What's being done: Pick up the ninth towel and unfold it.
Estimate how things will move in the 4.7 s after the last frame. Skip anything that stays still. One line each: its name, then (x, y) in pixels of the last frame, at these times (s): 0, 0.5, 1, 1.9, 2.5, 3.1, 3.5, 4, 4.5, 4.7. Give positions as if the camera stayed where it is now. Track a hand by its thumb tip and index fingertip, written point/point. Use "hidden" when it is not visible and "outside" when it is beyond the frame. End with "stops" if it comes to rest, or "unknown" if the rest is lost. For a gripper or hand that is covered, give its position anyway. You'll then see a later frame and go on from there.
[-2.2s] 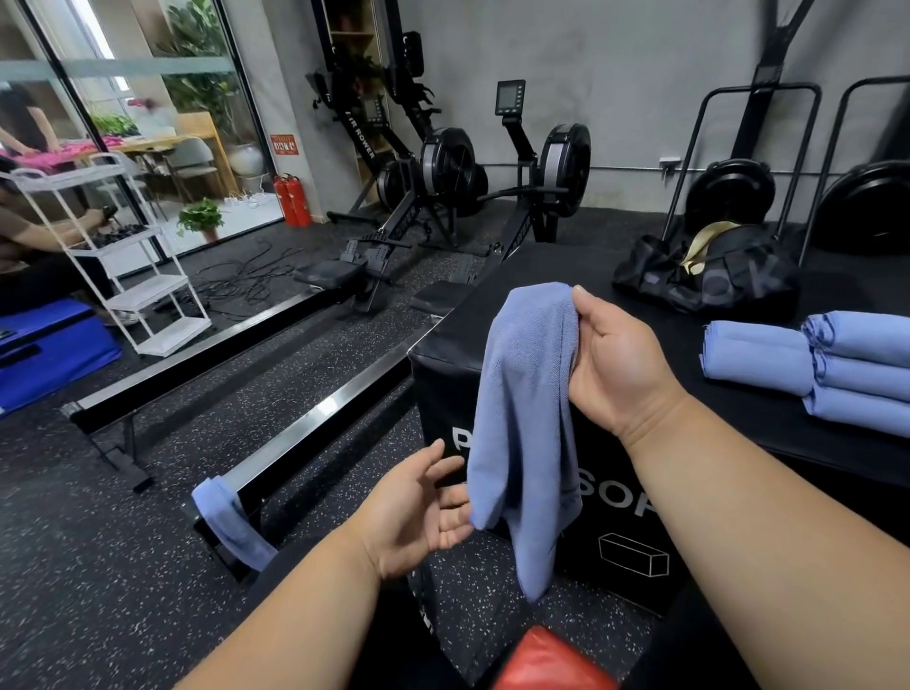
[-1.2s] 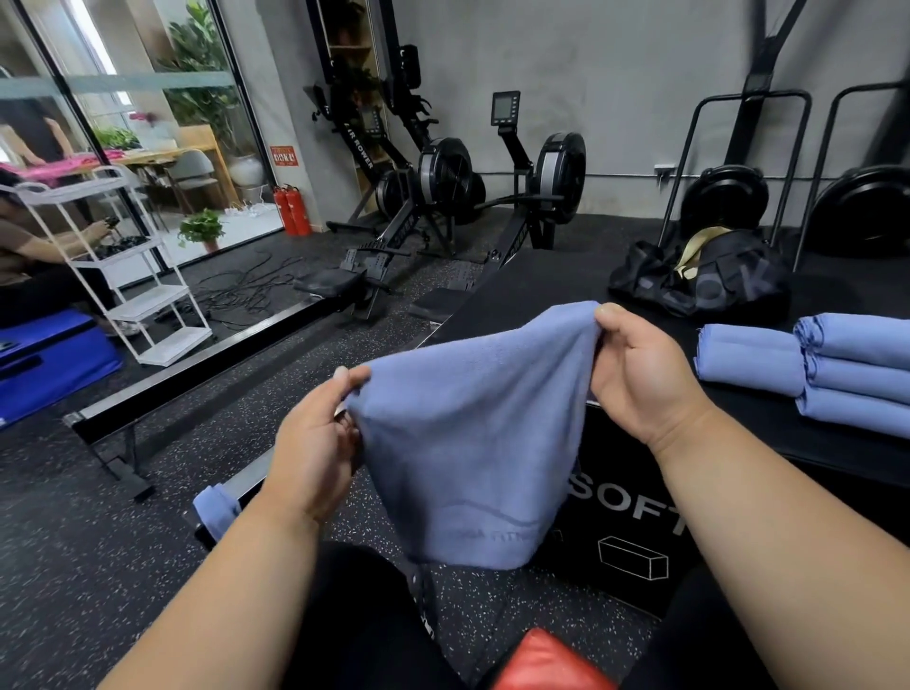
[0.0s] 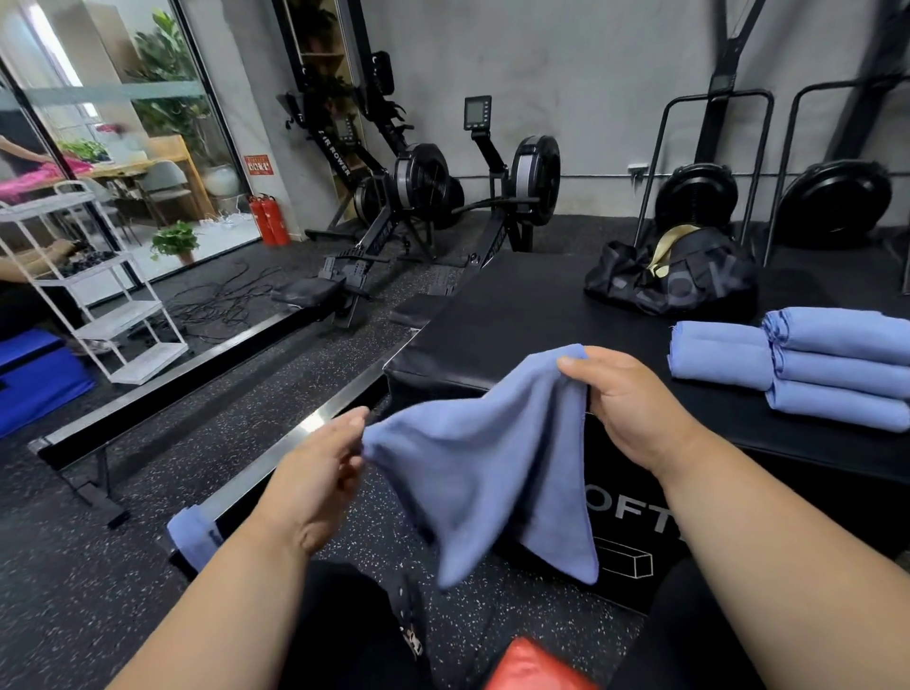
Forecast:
blue microfiber towel: (491, 458) (468, 465) (464, 482) (514, 403) (537, 369) (548, 372) (541, 374) (548, 355) (535, 347) (532, 362)
left hand: (361, 417)/(373, 414) (353, 416)/(355, 393) (362, 416)/(358, 382) (413, 329)/(408, 331) (467, 315)/(455, 300) (466, 323)/(461, 308) (455, 327)/(450, 306) (464, 296)/(456, 283) (473, 268)/(462, 259) (472, 325)/(465, 318)
right hand: (561, 364)/(536, 368) (575, 378)/(566, 382) (562, 415)/(551, 412) (621, 326)/(621, 347) (621, 302)/(635, 318) (638, 294)/(651, 313) (646, 299)/(659, 314) (638, 268)/(650, 268) (589, 265)/(593, 262) (591, 326)/(591, 324)

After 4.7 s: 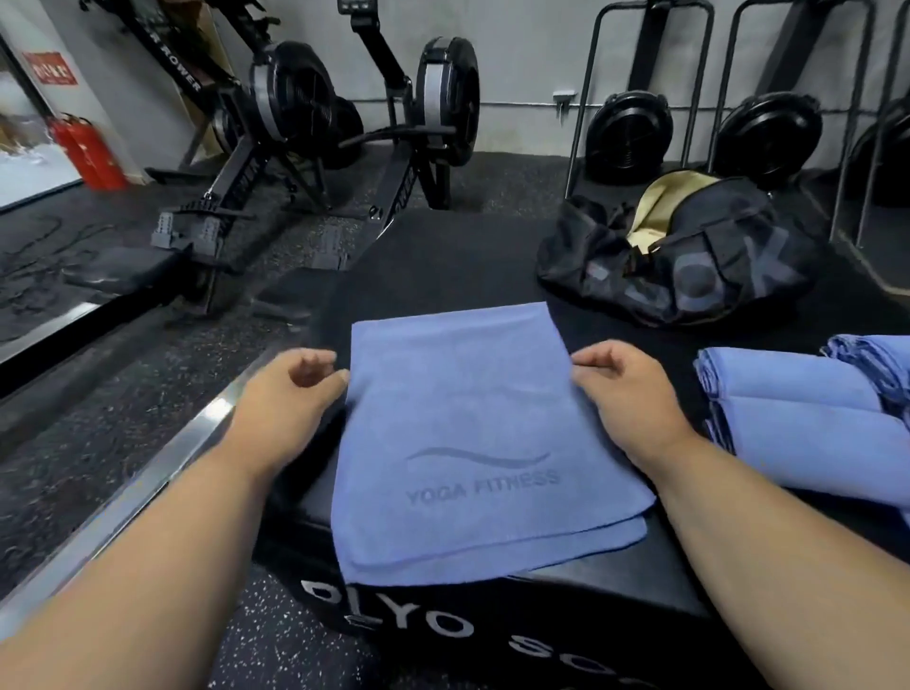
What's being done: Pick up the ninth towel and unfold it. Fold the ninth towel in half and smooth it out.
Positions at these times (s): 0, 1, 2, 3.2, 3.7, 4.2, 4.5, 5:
blue microfiber towel: (469, 441) (466, 440) (465, 449) (473, 429) (474, 435) (470, 442) (470, 432) (467, 396)
left hand: (350, 378)/(337, 362) (355, 531)/(353, 575) (372, 566)/(370, 579) (361, 462)/(357, 490) (357, 517)/(350, 531) (366, 539)/(362, 546) (390, 510)/(383, 522) (393, 452)/(394, 457)
right hand: (571, 369)/(572, 365) (626, 535)/(627, 504) (640, 520)/(642, 516) (645, 527)/(636, 534) (640, 547)/(639, 547) (635, 531)/(628, 531) (631, 499)/(616, 491) (617, 462)/(618, 429)

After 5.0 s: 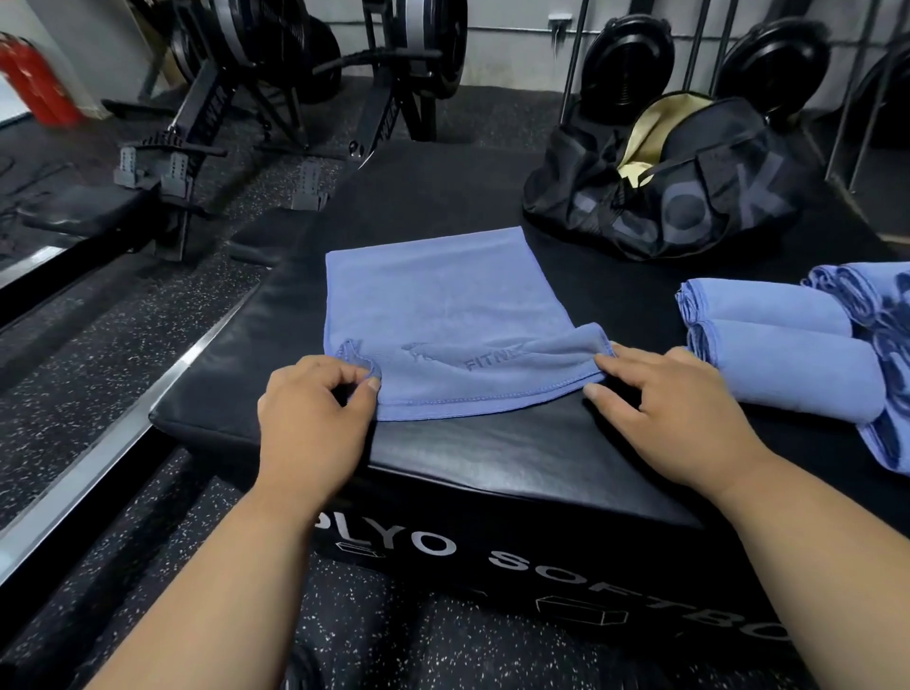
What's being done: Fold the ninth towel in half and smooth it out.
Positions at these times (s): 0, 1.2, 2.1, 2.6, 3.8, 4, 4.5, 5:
blue microfiber towel: (448, 327) (449, 332) (454, 333) (451, 331) (447, 348) (446, 347) (444, 362) (443, 365)
left hand: (373, 381)/(374, 386) (360, 414)/(352, 391) (364, 442)/(366, 416) (354, 411)/(355, 416) (331, 438)/(326, 434) (315, 430)/(310, 417) (317, 447)/(317, 444) (320, 452)/(300, 451)
right hand: (594, 387)/(597, 358) (612, 379)/(603, 385) (605, 379)/(617, 389) (606, 381)/(617, 381) (598, 385)/(597, 382) (595, 387)/(593, 377) (591, 415)/(589, 399) (580, 441)/(590, 429)

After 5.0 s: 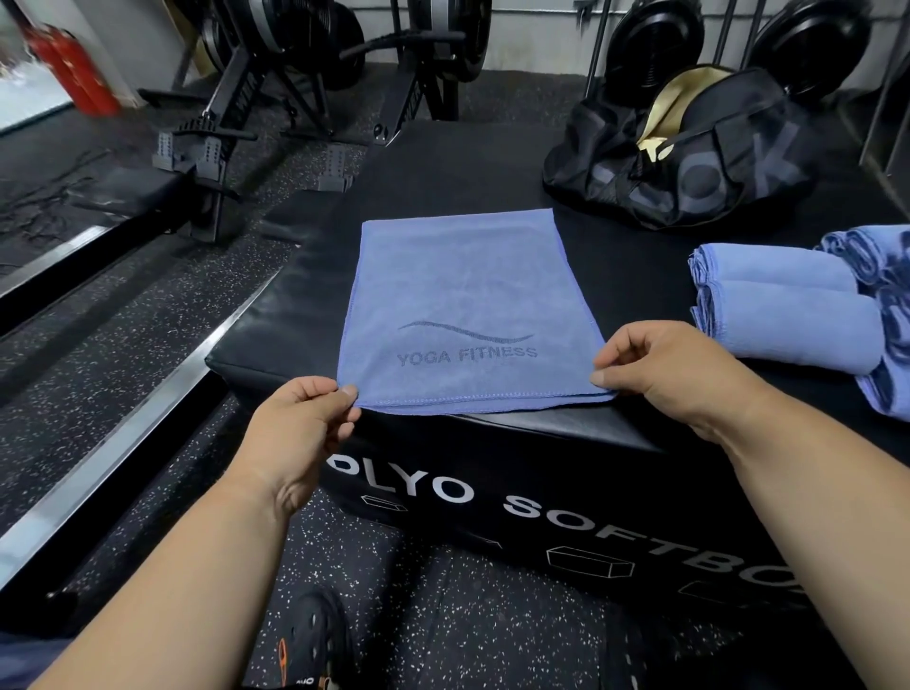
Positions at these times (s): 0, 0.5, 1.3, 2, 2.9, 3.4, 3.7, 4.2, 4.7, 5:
blue microfiber towel: (466, 313) (473, 324) outside hidden hidden hidden hidden hidden hidden hidden
left hand: (355, 390)/(338, 387) (341, 376)/(314, 385) outside unknown
right hand: (591, 384)/(600, 372) (602, 382)/(604, 372) outside unknown

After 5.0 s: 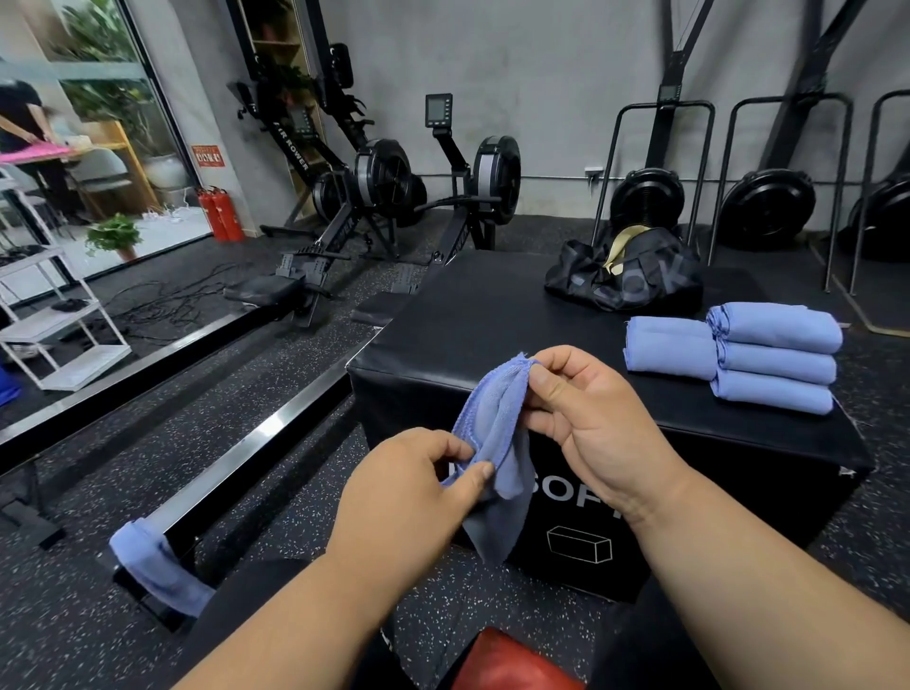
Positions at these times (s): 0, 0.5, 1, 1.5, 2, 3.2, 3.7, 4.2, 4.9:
blue microfiber towel: (498, 452) (503, 481) (491, 464) (469, 485) (514, 477) (513, 461) (490, 498) (454, 483) (475, 479)
left hand: (488, 462)/(471, 461) (481, 461)/(478, 482) (454, 458)/(449, 473) (415, 408)/(411, 420) (435, 455)/(429, 475) (460, 461)/(446, 454) (416, 426)/(431, 381) (409, 387)/(391, 321) (437, 446)/(450, 430)
right hand: (530, 372)/(526, 375) (521, 383)/(517, 385) (531, 381)/(526, 381) (536, 378)/(530, 387) (533, 376)/(528, 386) (546, 376)/(537, 362) (534, 393)/(517, 357) (513, 417)/(501, 373) (523, 425)/(513, 388)

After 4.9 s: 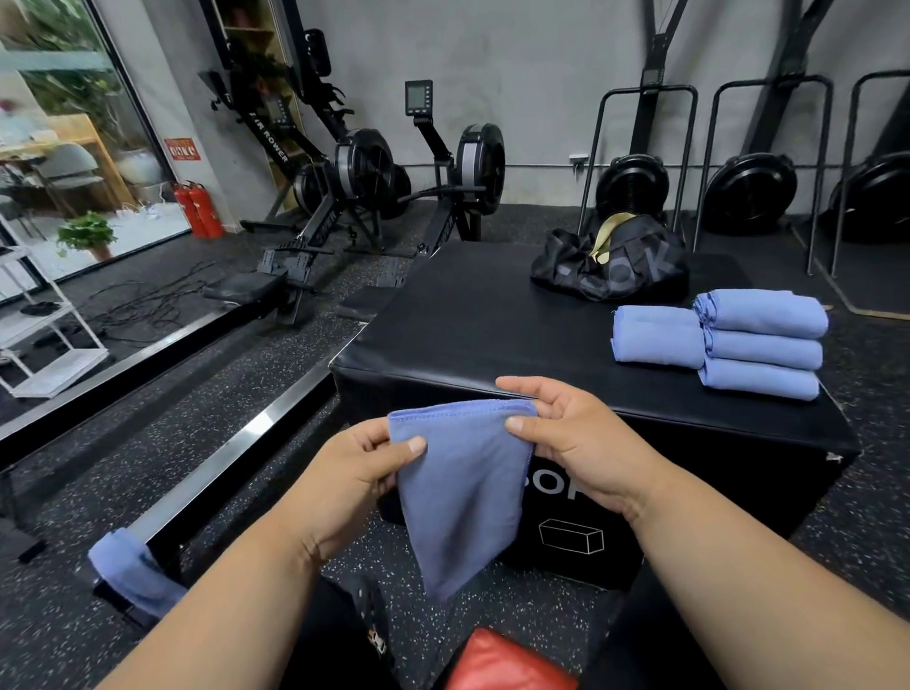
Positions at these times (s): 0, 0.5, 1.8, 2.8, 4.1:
blue microfiber towel: (461, 484) (450, 500) (510, 345) (502, 386) (497, 479)
left hand: (420, 451)/(434, 433) (423, 429)/(425, 444) (476, 362)/(474, 362) (485, 314)/(487, 329) (446, 419)/(461, 398)
right hand: (509, 425)/(498, 387) (509, 454)/(509, 452) (547, 342)/(544, 338) (511, 302)/(508, 268) (510, 380)/(494, 374)

